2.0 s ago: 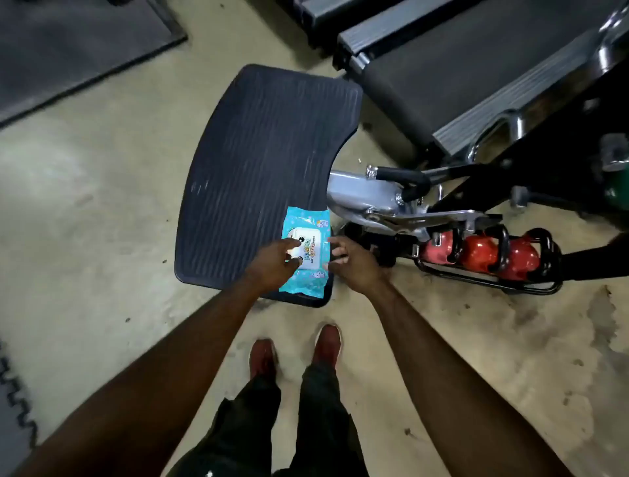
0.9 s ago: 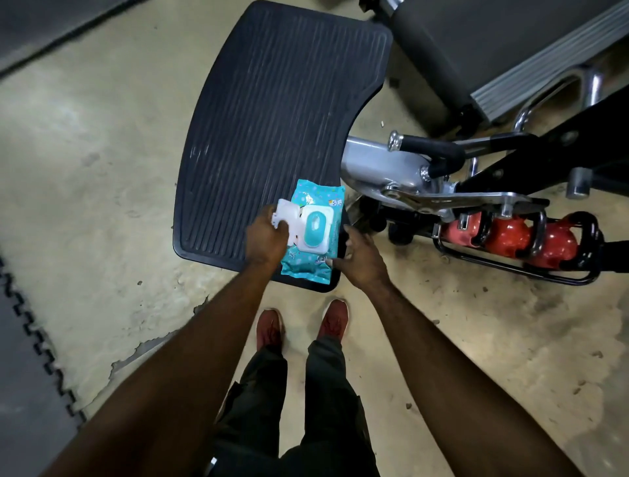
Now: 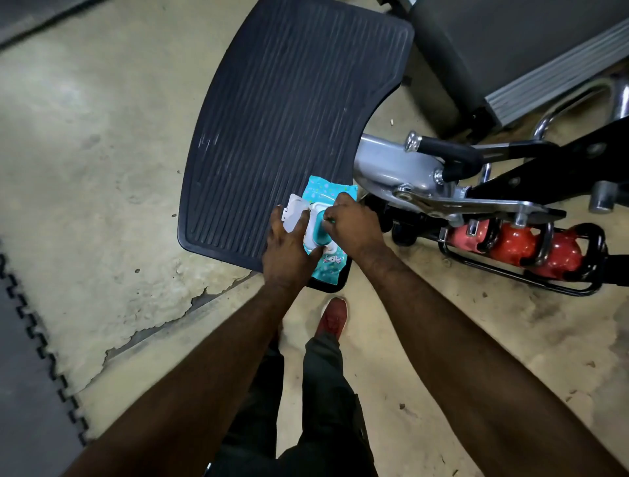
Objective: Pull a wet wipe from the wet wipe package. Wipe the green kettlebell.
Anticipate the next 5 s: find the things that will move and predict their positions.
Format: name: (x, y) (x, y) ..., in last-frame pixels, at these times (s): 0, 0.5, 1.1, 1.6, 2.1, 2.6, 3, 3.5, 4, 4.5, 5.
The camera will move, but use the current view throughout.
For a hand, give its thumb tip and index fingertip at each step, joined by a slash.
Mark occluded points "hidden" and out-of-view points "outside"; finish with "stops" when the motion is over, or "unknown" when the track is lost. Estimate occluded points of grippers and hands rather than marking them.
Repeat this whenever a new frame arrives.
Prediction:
white wet wipe: hidden hidden hidden hidden (330, 220) (332, 224) (331, 221) (343, 221) (458, 287) (608, 418) outside
left hand: (326, 244)/(304, 208) (324, 241)/(302, 205) (329, 237)/(306, 203) (334, 241)/(313, 207) (329, 240)/(308, 205) (333, 240)/(311, 205) (328, 244)/(310, 209) (319, 232)/(302, 203) (469, 303)/(452, 303) (580, 384)/(602, 388) outside
right hand: (327, 217)/(328, 215) (324, 224)/(331, 220) (331, 231)/(331, 218) (336, 223)/(335, 221) (328, 225)/(325, 215) (327, 229)/(326, 221) (330, 221)/(330, 219) (366, 202)/(369, 203) (492, 245)/(504, 249) outside outside

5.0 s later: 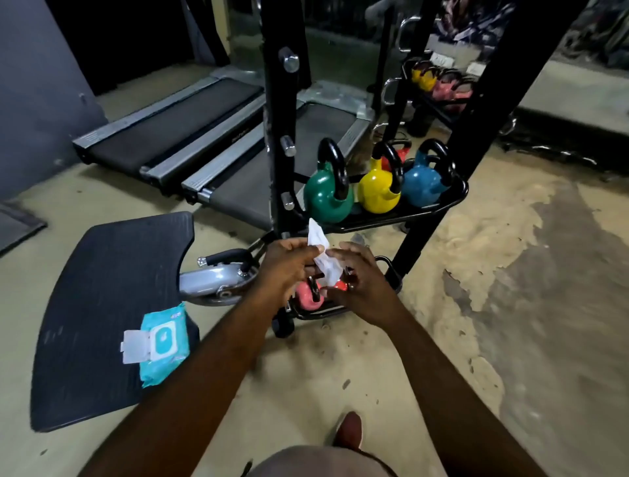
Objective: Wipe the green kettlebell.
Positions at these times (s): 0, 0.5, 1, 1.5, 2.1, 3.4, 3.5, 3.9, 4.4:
white wet wipe: (323, 255) (392, 208) (368, 164) (359, 180) (358, 182) (354, 157) (350, 146) (351, 134) (347, 142)
left hand: (320, 251)/(322, 250) (387, 212)/(391, 209) (343, 164)/(353, 150) (356, 148)/(349, 137) (352, 143)/(348, 137) (339, 134)/(343, 131) (337, 140)/(341, 131) (353, 162)/(351, 152) (358, 161)/(355, 150)
right hand: (324, 291)/(328, 255) (393, 212)/(388, 198) (373, 168)/(371, 158) (355, 185)/(358, 177) (356, 189)/(361, 183) (363, 161)/(354, 151) (357, 147)/(350, 135) (354, 131)/(350, 132) (359, 146)/(346, 138)

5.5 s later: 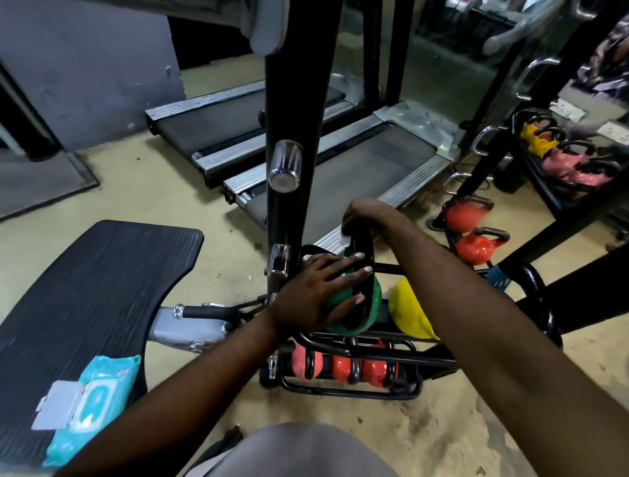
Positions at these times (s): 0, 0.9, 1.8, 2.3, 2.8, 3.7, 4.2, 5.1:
white wet wipe: hidden (366, 225) (373, 225) (345, 229) (353, 232) (370, 237) (349, 236) (347, 231)
left hand: (358, 296)/(366, 266) (360, 288)/(365, 261) (361, 280)/(362, 257) (364, 275)/(363, 261) (359, 280)/(363, 263) (363, 281)/(360, 267) (358, 300)/(362, 271) (349, 309)/(360, 281)
right hand: (344, 233)/(350, 234) (363, 224)/(362, 227) (370, 228)/(369, 229) (353, 219)/(357, 215) (341, 233)/(342, 234) (371, 239)/(375, 239) (344, 242)/(351, 233) (343, 233)/(353, 231)

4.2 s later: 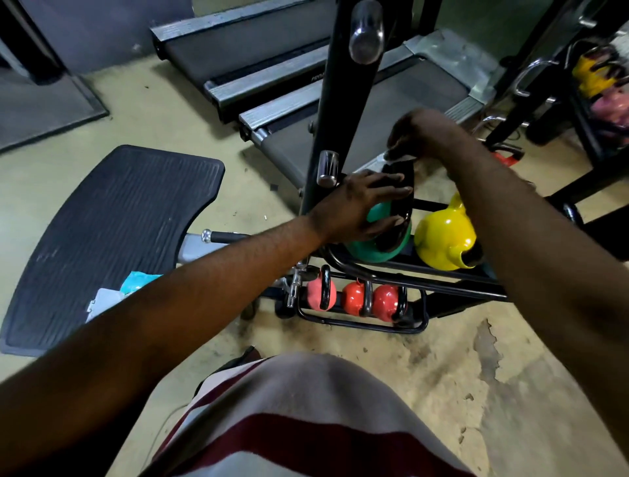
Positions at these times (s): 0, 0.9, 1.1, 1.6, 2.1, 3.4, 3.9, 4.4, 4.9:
white wet wipe: (391, 157) (392, 150) (401, 147) (427, 139) (386, 177) hidden (408, 184) (399, 197) (405, 216)
left hand: (399, 218)/(405, 191) (388, 227)/(403, 200) (389, 236)/(406, 213) (385, 231)/(399, 208) (385, 237)/(401, 217) (359, 256)/(383, 237) (372, 196)/(383, 165) (409, 157)/(414, 151) (412, 173)/(415, 154)
right hand: (385, 163)/(392, 155) (387, 151)/(397, 151) (386, 172)/(389, 155) (432, 137)/(439, 134) (389, 170)/(391, 160) (382, 175)/(385, 163) (402, 194)/(398, 192) (410, 202)/(412, 199) (404, 223)/(408, 216)

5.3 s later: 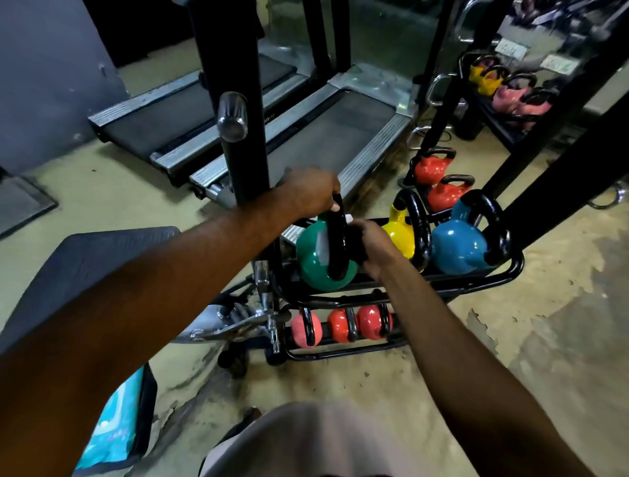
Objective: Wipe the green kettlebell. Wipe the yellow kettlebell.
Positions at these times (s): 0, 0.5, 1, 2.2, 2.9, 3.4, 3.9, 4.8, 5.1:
white wet wipe: (334, 239) (335, 254) (347, 266) (326, 263) (411, 230) (412, 272) (425, 251) (428, 262) (420, 241)
left hand: (336, 206)/(335, 195) (341, 220)/(331, 198) (340, 219)/(331, 195) (333, 224)/(324, 198) (396, 213)/(398, 200) (421, 219)/(418, 206) (423, 214)/(420, 201) (427, 211)/(424, 197) (419, 212)/(418, 204)
right hand: (342, 225)/(332, 229) (325, 269)/(324, 257) (351, 272)/(349, 260) (325, 269)/(339, 270) (419, 242)/(410, 228) (415, 282)/(411, 272) (424, 256)/(429, 250) (428, 268)/(426, 259) (416, 252)/(414, 244)

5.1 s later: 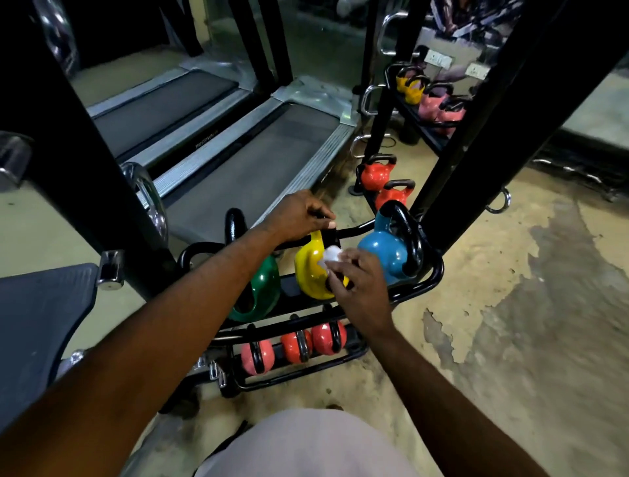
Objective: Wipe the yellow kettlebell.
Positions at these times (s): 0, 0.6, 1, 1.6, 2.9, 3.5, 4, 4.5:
white wet wipe: (332, 257) (331, 203) (323, 199) (319, 210) (311, 201) (315, 201) (310, 220) (337, 220)
left hand: (333, 226)/(332, 217) (322, 206)/(322, 197) (338, 240)/(340, 231) (345, 252)/(347, 238) (332, 261)/(336, 247) (330, 276)/(340, 255) (322, 282)/(332, 261) (327, 279)/(336, 268)
right hand: (329, 269)/(327, 260) (324, 210)/(329, 210) (320, 202)/(325, 201) (318, 202)/(322, 199) (312, 198)/(316, 196) (317, 198)/(318, 199) (310, 214)/(314, 208) (336, 217)/(343, 222)

